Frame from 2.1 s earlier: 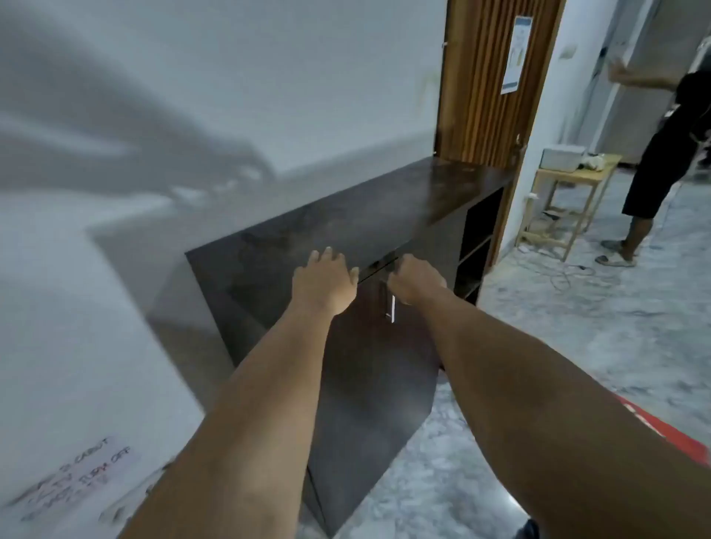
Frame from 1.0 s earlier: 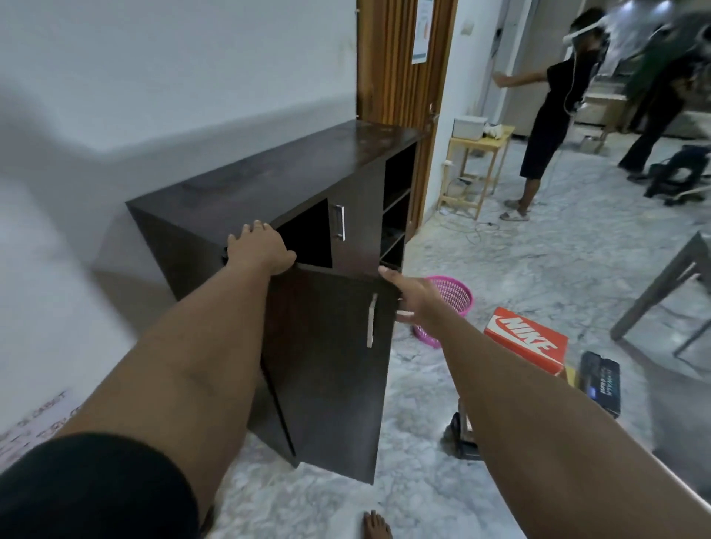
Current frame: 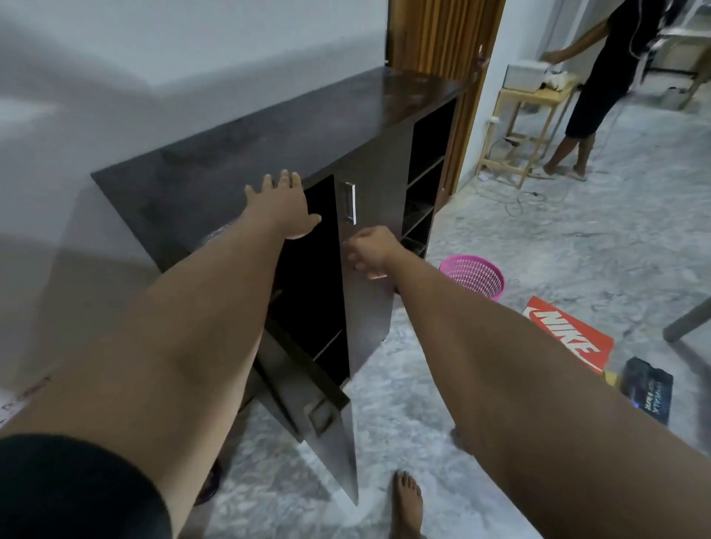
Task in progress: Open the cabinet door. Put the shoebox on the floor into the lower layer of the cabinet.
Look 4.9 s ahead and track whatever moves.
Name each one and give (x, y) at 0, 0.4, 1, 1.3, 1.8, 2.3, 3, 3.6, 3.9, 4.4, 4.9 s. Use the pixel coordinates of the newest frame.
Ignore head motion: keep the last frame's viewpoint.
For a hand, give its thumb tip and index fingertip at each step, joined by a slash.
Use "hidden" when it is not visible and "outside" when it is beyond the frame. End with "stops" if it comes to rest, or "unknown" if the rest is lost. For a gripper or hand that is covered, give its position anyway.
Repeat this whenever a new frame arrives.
dark cabinet door: (372, 239) (375, 234) (388, 208) (401, 224) (443, 229) (458, 223) (441, 245) stops
black Foamies shoebox: (512, 428) (512, 428) (512, 428) (512, 428) (512, 428) (512, 428) (512, 428) (512, 428) (512, 428) (512, 428) (526, 424)
left hand: (317, 214)/(291, 171) (355, 167)/(342, 140) (351, 152)/(345, 137) (350, 149)/(345, 135) (354, 156)/(350, 133) (382, 167)/(372, 128) (440, 243)/(447, 217) (561, 413)/(549, 396) (554, 421)/(552, 402) (530, 414)/(512, 404) (500, 414)/(489, 421)
right hand: (347, 248)/(348, 251) (351, 191)/(370, 188) (355, 208)/(369, 211) (377, 211)/(388, 211) (467, 204)/(478, 205) (484, 191)/(535, 180) (524, 255)/(555, 242) (651, 471)/(663, 461) (645, 464)/(651, 464) (581, 422)/(585, 426) (551, 431)/(562, 445)

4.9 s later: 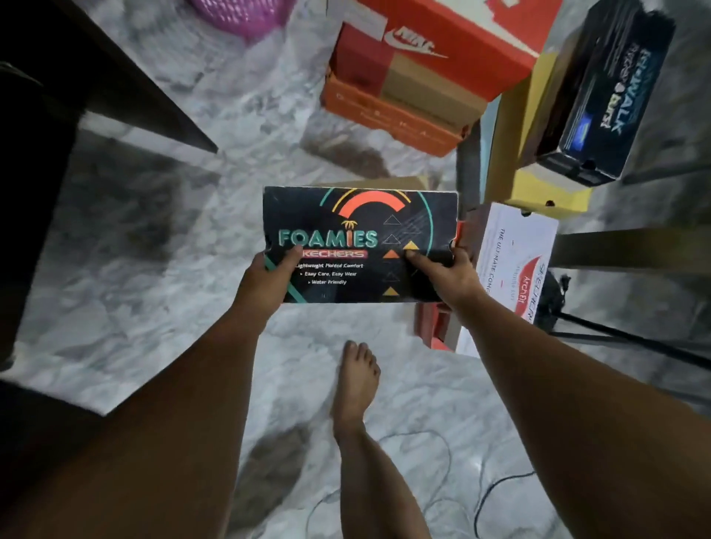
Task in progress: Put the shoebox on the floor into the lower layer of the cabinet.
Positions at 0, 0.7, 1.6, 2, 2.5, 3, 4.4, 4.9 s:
black Foamies shoebox: (360, 244) outside outside outside outside stops
tan shoebox with diamond logo: (372, 181) (372, 181) (372, 181) (372, 181) (372, 181) (372, 181) outside outside
left hand: (299, 247)/(289, 257) outside outside outside (41, 251)/(51, 258) (251, 227)/(249, 235) outside outside
right hand: (406, 253)/(431, 254) (125, 264)/(198, 224) outside outside (75, 220)/(75, 185) (354, 208)/(375, 190) outside outside

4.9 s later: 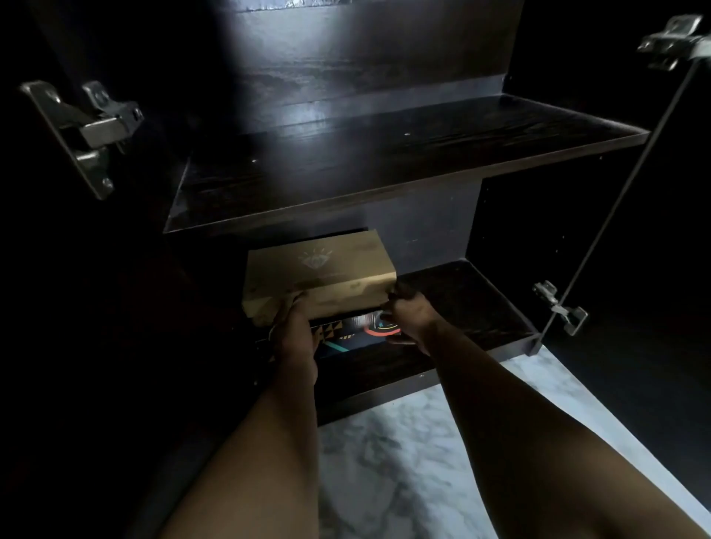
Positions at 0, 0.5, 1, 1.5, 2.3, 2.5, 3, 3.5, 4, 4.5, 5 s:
tan shoebox with diamond logo: (319, 276) (330, 295) stops
dark grey Onitsuka Tiger shoebox: outside outside outside outside outside (529, 407) (353, 259) (320, 244) (425, 272) stops
left hand: (309, 293)/(312, 300) (486, 435)/(480, 446) outside outside (510, 499)/(494, 501) (443, 388)/(415, 388) (299, 271)/(280, 288) (283, 241)/(270, 274) (414, 348)/(417, 362) outside unknown
right hand: (384, 305)/(377, 294) (544, 434)/(541, 424) outside outside outside (608, 418)/(638, 421) (437, 247)/(475, 236) (375, 264)/(408, 231) (453, 353)/(476, 332) outside unknown

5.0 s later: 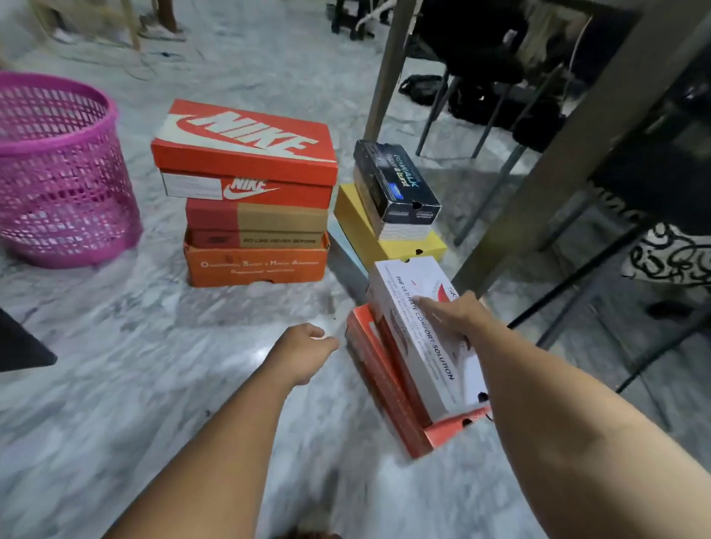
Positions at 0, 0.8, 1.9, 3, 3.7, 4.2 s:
white Skechers Arch Fit shoebox: (428, 333) (116, 450) outside outside stops
red GoWalk 4 shoebox: (394, 395) (394, 395) (394, 395) (394, 395) (309, 390) (111, 499)
left hand: (337, 338)/(328, 338) (72, 487)/(67, 465) outside (98, 381)/(93, 396) (288, 393)/(273, 387) (96, 467)/(95, 468)
right hand: (412, 298)/(458, 306) (97, 422)/(122, 412) outside (168, 327)/(199, 314) (313, 351)/(339, 363) (133, 489)/(194, 467)

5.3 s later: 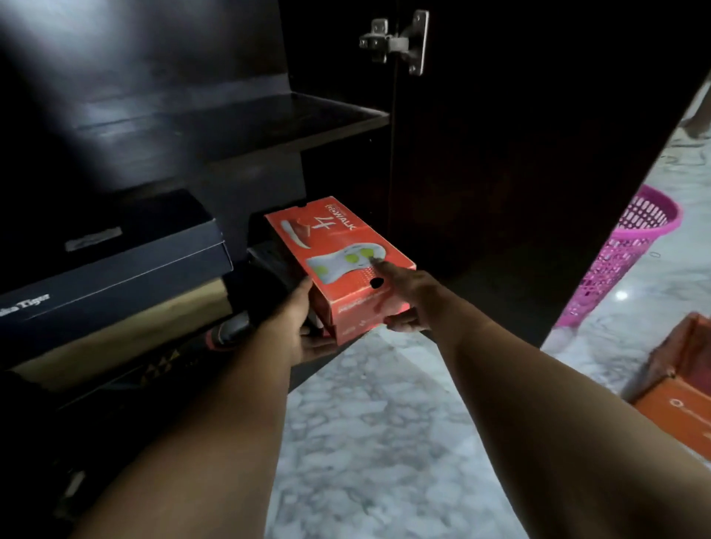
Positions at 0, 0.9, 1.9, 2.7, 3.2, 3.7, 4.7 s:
red GoWalk 4 shoebox: (339, 261) (337, 247) stops
left hand: (323, 274)/(330, 313) (382, 315)/(375, 324) outside outside outside unknown
right hand: (368, 263)/(379, 298) (409, 309)/(413, 324) outside outside outside unknown

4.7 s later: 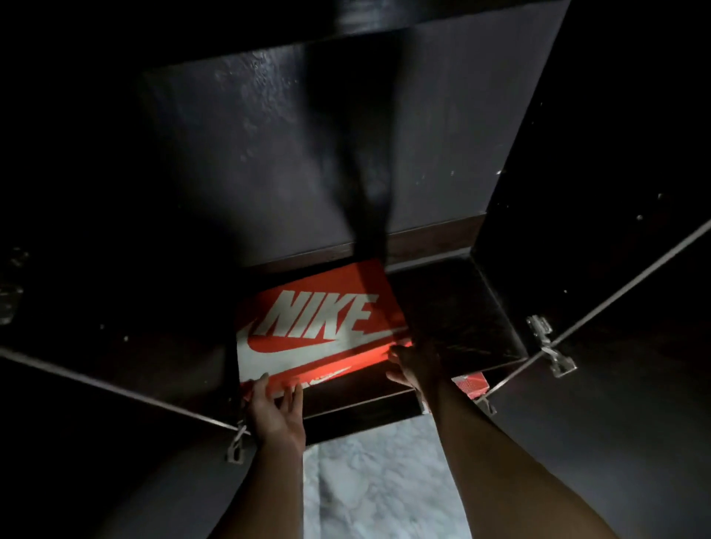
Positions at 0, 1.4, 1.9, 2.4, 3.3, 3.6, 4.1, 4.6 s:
red Nike shoebox: (322, 328) hidden hidden hidden (350, 357) stops
tan and red Skechers Performance shoebox: outside outside outside outside (349, 442) (313, 329) (302, 302) (417, 427)
left hand: (271, 374)/(272, 369) outside outside outside (271, 467)/(256, 442) (267, 383)/(253, 371) (281, 363)/(271, 371) outside
right hand: (394, 356)/(396, 349) outside outside outside (447, 464)/(463, 458) (404, 319)/(406, 311) (397, 308)/(413, 327) outside

